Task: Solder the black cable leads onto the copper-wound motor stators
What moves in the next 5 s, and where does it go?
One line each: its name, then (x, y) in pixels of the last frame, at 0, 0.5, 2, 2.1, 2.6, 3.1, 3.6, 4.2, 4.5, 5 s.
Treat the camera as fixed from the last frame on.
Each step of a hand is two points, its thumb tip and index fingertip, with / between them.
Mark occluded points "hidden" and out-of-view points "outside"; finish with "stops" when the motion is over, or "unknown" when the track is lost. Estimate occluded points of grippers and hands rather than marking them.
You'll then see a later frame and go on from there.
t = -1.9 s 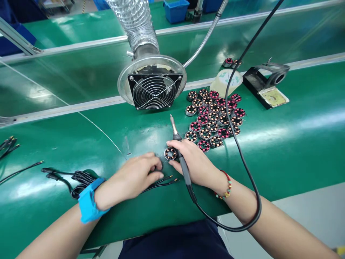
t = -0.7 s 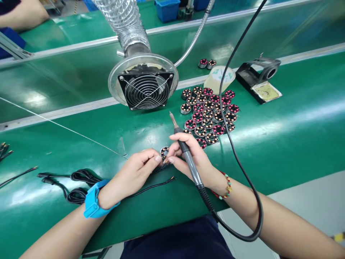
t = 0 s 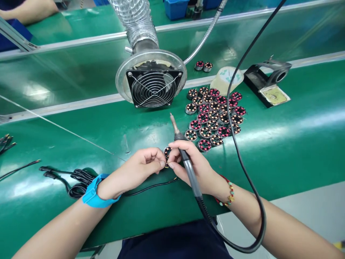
soldering iron: (187, 163) (181, 158) (211, 163) (211, 163) (186, 159) (180, 160) (182, 160) (184, 159) (184, 158) (219, 163)
bundled black cable: (84, 176) (85, 172) (97, 168) (97, 167) (94, 169) (87, 174) (84, 177) (88, 174) (91, 172) (96, 169)
thin silver solder wire: (64, 129) (69, 121) (92, 134) (91, 134) (88, 133) (77, 129) (83, 129) stops
left hand: (165, 162)/(163, 166) (157, 151)/(156, 156) (159, 152)/(158, 156) (158, 153)/(158, 156) (157, 151)/(157, 155) (159, 154)/(158, 154) (162, 157)/(160, 159) (157, 156)/(159, 160) (158, 154)/(160, 157) (157, 154)/(159, 156)
right hand: (172, 163)/(169, 147) (175, 154)/(164, 141) (186, 158)/(183, 158) (186, 157)/(184, 156) (172, 151)/(163, 141) (168, 158)/(160, 147) (169, 156)/(163, 144) (179, 156)/(165, 142) (175, 153)/(164, 141) (193, 155)/(191, 156)

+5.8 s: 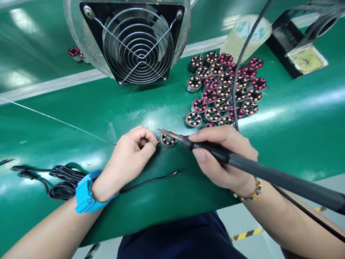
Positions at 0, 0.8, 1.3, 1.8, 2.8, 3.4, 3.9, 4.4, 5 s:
soldering iron: (232, 159) (183, 147) (178, 155) (186, 150) (188, 149) (247, 165) (241, 167) (223, 153) (179, 151)
bundled black cable: (65, 173) (51, 181) (47, 184) (48, 183) (57, 178) (67, 175) (69, 173) (68, 173) (57, 177)
left hand: (152, 145)/(154, 147) (157, 145)/(156, 148) (155, 144)/(152, 146) (155, 149)/(161, 154) (153, 146)/(158, 150) (154, 147)/(158, 150) (154, 146)/(158, 150) (153, 146)/(158, 149) (154, 146)/(156, 144)
right hand: (192, 147)/(189, 144) (169, 141)/(156, 130) (165, 148)/(153, 139) (168, 145)/(158, 131) (173, 141)/(160, 128) (204, 149)/(203, 157) (201, 150)/(201, 158) (185, 142)/(182, 133) (171, 143)/(156, 137)

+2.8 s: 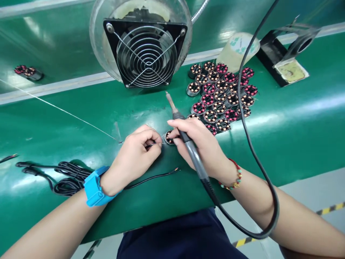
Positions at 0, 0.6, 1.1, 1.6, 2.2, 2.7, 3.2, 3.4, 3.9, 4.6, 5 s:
soldering iron: (190, 145) (240, 155) (236, 156) (221, 147) (181, 148) (182, 148) (183, 149) (185, 147) (188, 148) (192, 155) (211, 145)
copper-wound motor stator: (170, 137) (172, 137) (172, 137) (172, 137) (169, 138) (170, 141) (171, 142) (169, 141) (180, 135) (151, 107) (151, 107)
bundled black cable: (70, 169) (77, 167) (78, 166) (77, 165) (69, 169) (67, 168) (67, 169) (67, 170) (69, 173) (57, 126) (57, 126)
left hand: (156, 144)/(161, 148) (157, 145)/(161, 148) (158, 144)/(161, 148) (157, 144)/(161, 147) (157, 144)/(159, 142) (161, 142)/(157, 146) (164, 146)/(164, 155) (162, 143)/(167, 152) (78, 162)/(90, 153) (107, 104)/(132, 114) (154, 80)/(172, 89)
right hand: (176, 139)/(164, 126) (204, 143)/(204, 150) (201, 144)/(202, 151) (187, 138)/(185, 130) (173, 141)/(160, 135) (172, 146)/(161, 130) (172, 142)/(161, 134) (174, 139)/(164, 129) (176, 140)/(171, 125) (171, 155)/(170, 137) (180, 146)/(189, 124)

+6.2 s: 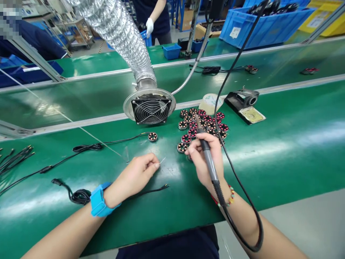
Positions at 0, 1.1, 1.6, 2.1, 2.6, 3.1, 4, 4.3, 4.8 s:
soldering iron: (208, 157) (167, 170) (168, 170) (170, 172) (168, 179) (171, 174) (180, 168) (179, 167) (178, 170)
copper-wound motor stator: (182, 147) (156, 165) (159, 166) (159, 166) (160, 170) (161, 168) (161, 162) stops
bundled black cable: (82, 196) (82, 196) (82, 196) (82, 196) (82, 196) (82, 196) (87, 193) (88, 191) (89, 191)
thin silver solder wire: (67, 117) (65, 126) (65, 126) (65, 126) (65, 126) (65, 126) (65, 126) (79, 139) (83, 135)
left hand: (158, 165)/(156, 172) (147, 164)/(149, 163) (155, 167)/(151, 176) (156, 166)/(150, 174) (157, 167)/(148, 174) (152, 163)/(151, 169) (157, 178)/(155, 182) (155, 169)/(155, 172) (157, 173)/(153, 182)
right hand: (189, 149)/(194, 138) (168, 171)/(152, 156) (161, 171)/(154, 157) (162, 171)/(155, 158) (160, 174)/(152, 165) (164, 173)/(156, 162) (164, 168)/(162, 153) (163, 169)/(162, 154) (162, 172)/(161, 155)

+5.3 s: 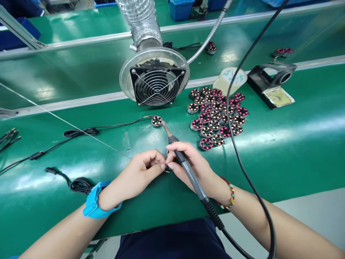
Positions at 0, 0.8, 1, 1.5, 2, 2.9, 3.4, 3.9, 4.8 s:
soldering iron: (187, 167) (210, 161) (215, 166) (211, 167) (211, 165) (183, 157) (179, 161) (180, 158) (196, 159)
thin silver solder wire: (65, 121) (78, 127) (80, 128) (82, 128) (82, 128) (74, 119) (81, 117) stops
left hand: (166, 162)/(162, 168) (158, 156)/(157, 162) (158, 156)/(157, 162) (158, 156)/(156, 161) (159, 155)/(156, 160) (158, 152)/(158, 152) (158, 154)/(158, 157) (159, 159)/(161, 163) (155, 154)/(157, 156)
right hand: (172, 162)/(168, 148) (185, 152)/(181, 145) (190, 158)/(187, 160) (187, 160)/(184, 161) (187, 157)/(183, 157) (172, 151)/(163, 141) (168, 156)/(160, 148) (169, 155)/(162, 144) (179, 150)/(172, 136)

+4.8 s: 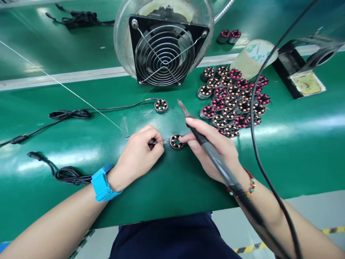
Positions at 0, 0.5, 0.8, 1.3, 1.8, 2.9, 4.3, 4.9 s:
soldering iron: (213, 153) (229, 160) (225, 160) (224, 160) (212, 151) (188, 153) (188, 150) (217, 159)
bundled black cable: (70, 175) (72, 173) (72, 171) (74, 171) (73, 171) (62, 177) (68, 177) (73, 175)
left hand: (158, 144)/(161, 147) (157, 143)/(160, 147) (157, 143)/(161, 146) (157, 142)/(161, 145) (157, 142)/(160, 145) (163, 144)/(163, 148) (159, 146)/(162, 152) (160, 148)/(166, 153)
right hand: (189, 141)/(182, 123) (201, 153)/(196, 151) (198, 153)/(196, 152) (199, 153)/(192, 151) (187, 146)/(187, 119) (175, 147)/(165, 138) (176, 146)/(166, 133) (189, 142)/(183, 129)

